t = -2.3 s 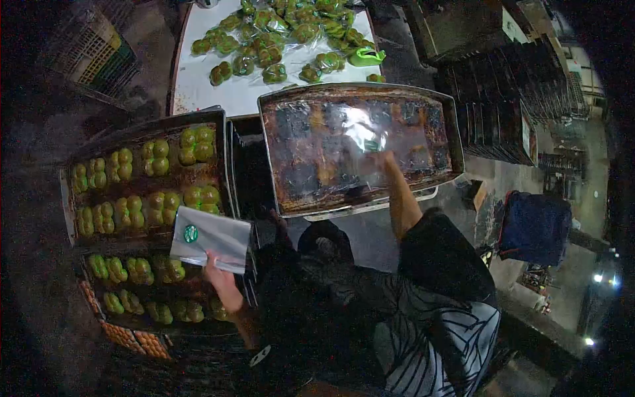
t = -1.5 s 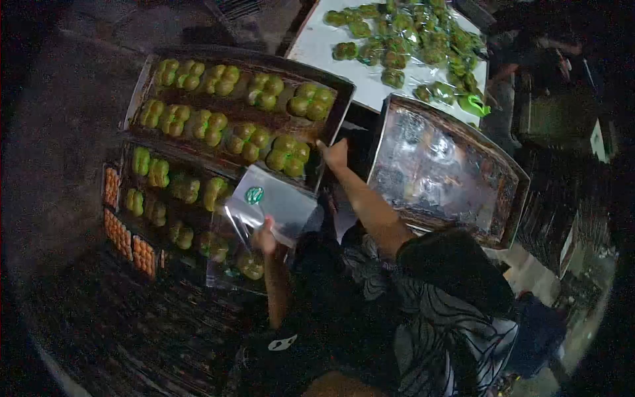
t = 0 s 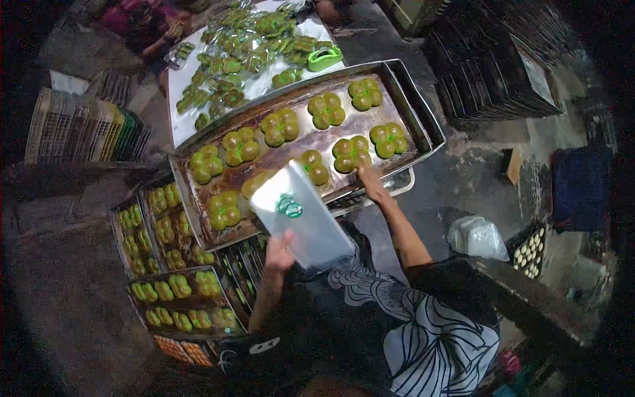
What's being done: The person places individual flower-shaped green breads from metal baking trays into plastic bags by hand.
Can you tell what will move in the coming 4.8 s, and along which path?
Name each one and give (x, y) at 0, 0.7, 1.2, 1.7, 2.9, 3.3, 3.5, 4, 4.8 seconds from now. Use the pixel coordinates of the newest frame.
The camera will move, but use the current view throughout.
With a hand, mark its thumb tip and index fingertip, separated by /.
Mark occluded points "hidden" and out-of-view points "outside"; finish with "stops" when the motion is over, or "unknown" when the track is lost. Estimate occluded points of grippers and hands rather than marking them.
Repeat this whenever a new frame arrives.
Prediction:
stack of clear plastic bags: (301, 218) (295, 172) (302, 168) stops
green flower-shaped bread: (351, 154) (351, 154) (351, 154) (351, 154) (351, 154) (351, 154) (351, 154) (276, 189) hidden
clear plastic bag with green logo: hidden hidden hidden hidden (285, 201) (313, 183) (281, 184) (253, 185) hidden
left hand: (287, 229)/(295, 224) (277, 177)/(254, 171) (321, 218)/(317, 215) (224, 258)/(219, 248) (292, 216)/(289, 214) (316, 205)/(312, 195) (278, 188)/(283, 178) (257, 195)/(258, 176) (302, 208)/(301, 206)
right hand: (356, 175)/(351, 167) (310, 167)/(311, 155) (328, 221)/(326, 215) (255, 222)/(242, 203) (291, 223)/(301, 216) (324, 168)/(312, 164) (317, 183)/(308, 173) (286, 203)/(288, 162) (310, 219)/(310, 209)

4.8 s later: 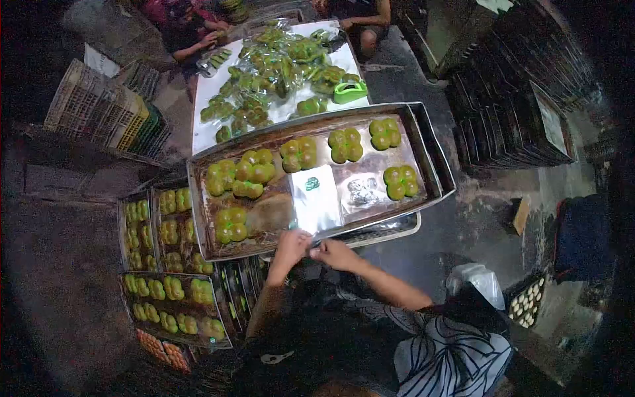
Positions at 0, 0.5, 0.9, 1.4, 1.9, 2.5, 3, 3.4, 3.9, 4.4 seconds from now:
green flower-shaped bread: (345, 145) (345, 145) (306, 170) (254, 208) hidden hidden hidden hidden hidden hidden
green flower-shaped bread: (401, 182) (401, 182) (401, 182) (401, 182) (401, 182) (401, 179) (295, 215) (298, 178) hidden hidden
clear plastic bag with green logo: (310, 230) (281, 201) (222, 219) (251, 206) hidden hidden hidden hidden hidden hidden
clear plastic bag with green logo: hidden hidden hidden hidden (311, 230) (288, 203) (264, 198) (296, 174) hidden hidden
clear plastic bag with green logo: hidden hidden hidden hidden hidden hidden hidden hidden (304, 211) (276, 178)
left hand: (309, 237)/(308, 235) (277, 211)/(282, 200) (215, 219)/(219, 209) (262, 214)/(274, 204) (305, 240)/(305, 239) (293, 204)/(293, 196) (265, 209)/(278, 187) (306, 224)/(299, 213) (312, 220)/(311, 219) (279, 174)/(278, 170)
right hand: (316, 249)/(317, 240) (308, 193)/(295, 198) (304, 177)/(307, 162) (281, 224)/(288, 196) (308, 250)/(313, 243) (371, 198)/(388, 179) (304, 229)/(300, 214) (297, 165)/(301, 162) (316, 227)/(318, 216) (369, 135)/(380, 132)

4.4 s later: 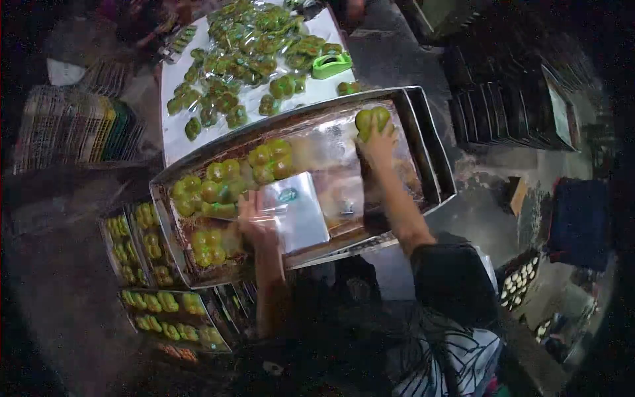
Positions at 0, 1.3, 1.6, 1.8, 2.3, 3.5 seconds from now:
green flower-shaped bread: (223, 182) (223, 182) (223, 182) (216, 182) (186, 238) hidden
clear plastic bag with green logo: hidden (257, 242) (189, 251) (145, 273) (169, 241) hidden
left hand: (245, 205)/(245, 193) (285, 270)/(281, 260) (180, 259)/(185, 248) (150, 280)/(149, 267) (175, 260)/(183, 244) (169, 236)/(173, 227)
right hand: (355, 136)/(369, 131) (277, 251)/(272, 240) (204, 243)/(194, 228) (203, 222)/(191, 204) (182, 266)/(177, 253) (242, 179)/(255, 157)

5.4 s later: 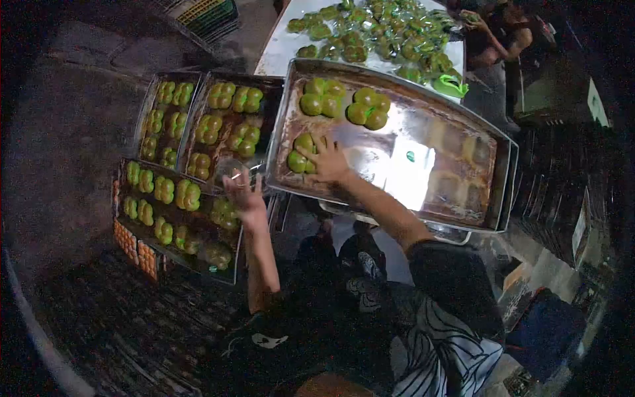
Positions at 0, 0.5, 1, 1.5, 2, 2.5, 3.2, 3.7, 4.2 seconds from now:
green flower-shaped bread: (307, 154) (321, 167) (436, 188) (381, 153) (406, 183) (363, 144) (395, 163) hidden hidden
clear plastic bag with green logo: (238, 177) (292, 142) (377, 130) (358, 149) (321, 147) (274, 157) (402, 156) hidden hidden
clear plastic bag with green logo: hidden hidden hidden hidden hidden hidden hidden (417, 199) (335, 133)
left hand: (232, 185)/(232, 171) (291, 154)/(301, 128) (348, 136)/(374, 102) (324, 166)/(347, 120) (322, 166)/(328, 139) (251, 168)/(269, 141) (415, 207)/(412, 195) (415, 210)/(413, 204) (328, 130)/(335, 125)
right hand: (311, 176)/(305, 146) (322, 195)/(330, 173) (432, 225)/(453, 221) (379, 176)/(388, 160) (351, 167)/(359, 157) (357, 156)/(367, 138) (424, 144)/(423, 139) (418, 211)/(421, 211) (357, 144)/(352, 127)

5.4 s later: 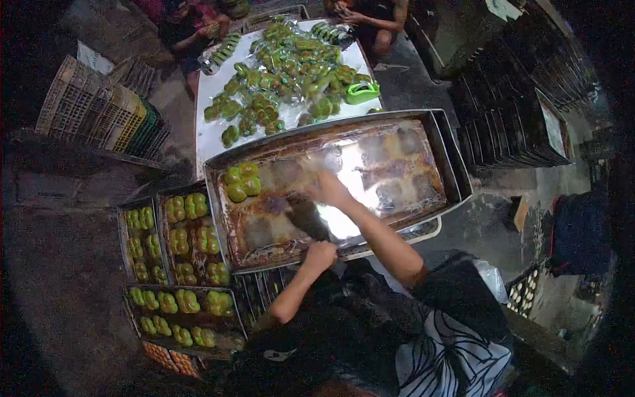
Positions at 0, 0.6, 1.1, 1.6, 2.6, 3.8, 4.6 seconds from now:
stack of clear plastic bags: (342, 211) (342, 211) (342, 211) (342, 211) (343, 200) (285, 383) (195, 299)
metal baking tray: (182, 318) (182, 318) (182, 318) (182, 318) (182, 318) (215, 337) (289, 236)
green flower-shaped bread: (242, 182) (242, 182) (212, 205) (249, 211) hidden hidden hidden
clear plastic bag with green logo: hidden (254, 205) (170, 238) (242, 211) hidden hidden hidden
left hand: (332, 258)/(331, 250) (260, 228)/(258, 218) (169, 243)/(167, 236) (243, 216)/(252, 204) (265, 330)/(264, 318) (276, 379)/(275, 373) (195, 315)/(196, 308)
right hand: (305, 188)/(306, 169) (276, 202)/(258, 204) (212, 221)/(204, 203) (258, 219)/(270, 196) (351, 200)/(360, 192) (200, 298)/(206, 299) (367, 254)/(363, 255)

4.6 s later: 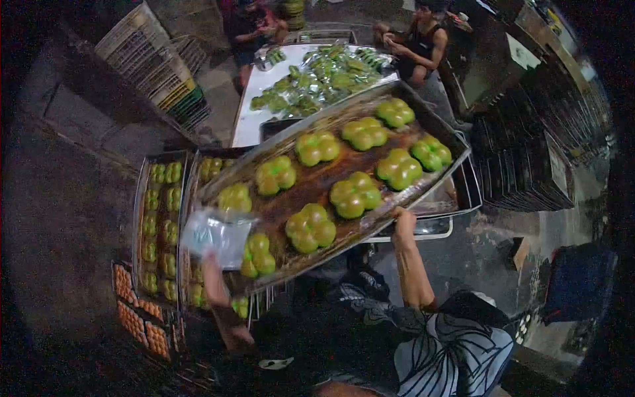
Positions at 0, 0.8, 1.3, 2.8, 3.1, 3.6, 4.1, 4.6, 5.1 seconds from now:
stack of clear plastic bags: (216, 238) (332, 168) (405, 174) (383, 174) stops
metal baking tray: (332, 184) (402, 162) (395, 165) stops
green flower-shaped bread: (311, 228) (311, 228) (360, 188) (324, 170) stops
green flower-shaped bread: (355, 195) (355, 195) hidden (367, 179) (343, 168) (377, 81) hidden hidden hidden
clear plastic bag with green logo: hidden hidden hidden (341, 170) (345, 161) (383, 79) hidden hidden hidden
clear plastic bag with green logo: hidden hidden hidden hidden hidden hidden (389, 179) (397, 185) (344, 171)
left hand: (213, 251)/(214, 248) (327, 172)/(327, 176) (371, 184)/(358, 180) (344, 173)/(336, 163) (349, 171)/(354, 164) (367, 219)/(365, 214) (391, 194)/(386, 191) (397, 184)/(395, 183) (341, 170)/(342, 166)
right hand: (394, 209)/(391, 210) (427, 188)/(430, 196) (414, 181)/(415, 181) (382, 190)/(381, 167) (370, 186)/(375, 163) (373, 171)/(370, 168) (400, 193)/(403, 183) (404, 197)/(404, 190) (382, 161)/(386, 156)

